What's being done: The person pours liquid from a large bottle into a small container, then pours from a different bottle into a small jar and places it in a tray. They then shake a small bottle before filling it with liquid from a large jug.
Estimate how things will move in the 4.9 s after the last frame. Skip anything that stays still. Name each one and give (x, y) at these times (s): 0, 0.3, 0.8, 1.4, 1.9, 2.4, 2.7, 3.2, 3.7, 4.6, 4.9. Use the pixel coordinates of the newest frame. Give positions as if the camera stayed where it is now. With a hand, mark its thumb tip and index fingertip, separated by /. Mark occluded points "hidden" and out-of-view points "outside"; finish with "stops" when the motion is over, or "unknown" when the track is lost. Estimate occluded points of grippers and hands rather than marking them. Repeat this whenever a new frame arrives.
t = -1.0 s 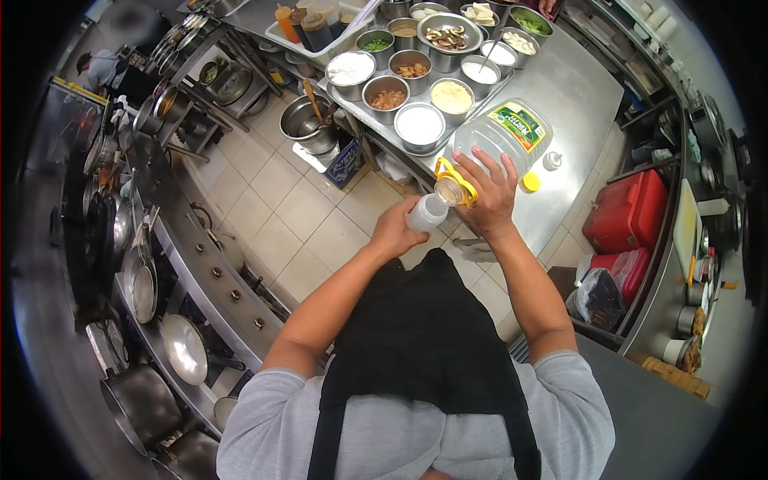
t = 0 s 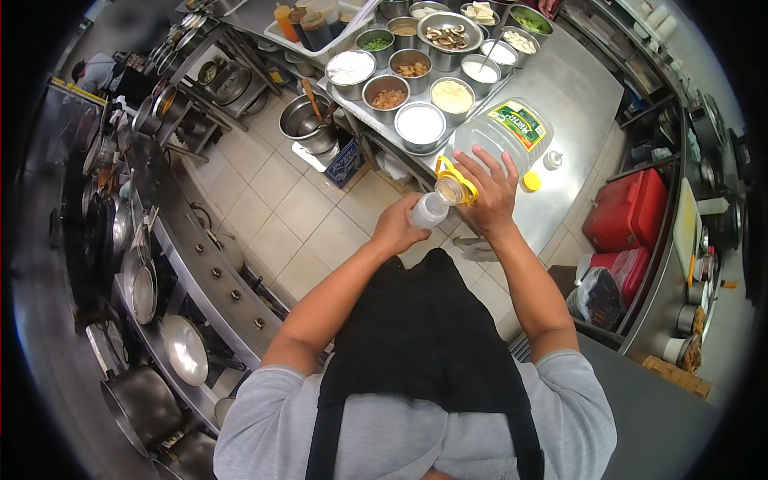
large clear plastic jug with yellow handle: (497, 143) (498, 143) (498, 142) (504, 137) (517, 113) (551, 111) stops
small translucent squeeze bottle: (426, 212) (428, 211) (427, 210) (438, 196) (443, 176) (373, 200) (365, 205) (356, 206) (360, 201) stops
translucent nozzle cap: (552, 160) (552, 160) (552, 160) (552, 160) (552, 160) (552, 160) (552, 160) (552, 160) (556, 168) (350, 191) (347, 189)
left hand: (430, 230)/(429, 198) (431, 228)/(430, 193) (429, 227)/(429, 192) (440, 216)/(439, 182) (447, 195)/(443, 159) (390, 216)/(378, 186) (386, 216)/(368, 190) (381, 217)/(362, 195) (375, 213)/(359, 187) (371, 217)/(354, 187) (368, 215)/(353, 183)
right hand: (449, 180)/(455, 165) (451, 180)/(456, 163) (449, 180)/(455, 163) (461, 165)/(469, 144) (507, 107)/(530, 73) (566, 74)/(577, 68) (569, 71)/(579, 66) (571, 138)/(594, 120) (545, 174)/(553, 152) (370, 195)/(330, 187) (364, 204)/(336, 178)

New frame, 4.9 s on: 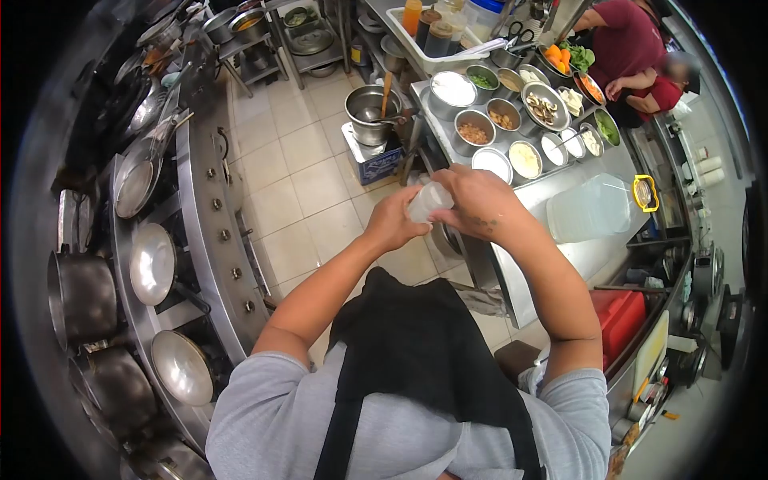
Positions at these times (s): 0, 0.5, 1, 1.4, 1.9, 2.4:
small translucent squeeze bottle: (424, 205) (422, 202) (413, 193) (403, 183) (401, 176) (416, 175)
translucent nozzle cap: (437, 196) (433, 191) (418, 180) (406, 169) (402, 160) (421, 161)
left hand: (429, 226)/(427, 191) (424, 222)/(425, 190) (415, 212)/(416, 178) (404, 202)/(406, 169) (402, 198)/(403, 163) (422, 199)/(416, 170)
right hand: (447, 216)/(434, 181) (435, 208)/(432, 158) (422, 199)/(410, 142) (410, 185)/(403, 133) (397, 179)/(404, 146) (420, 175)/(423, 137)

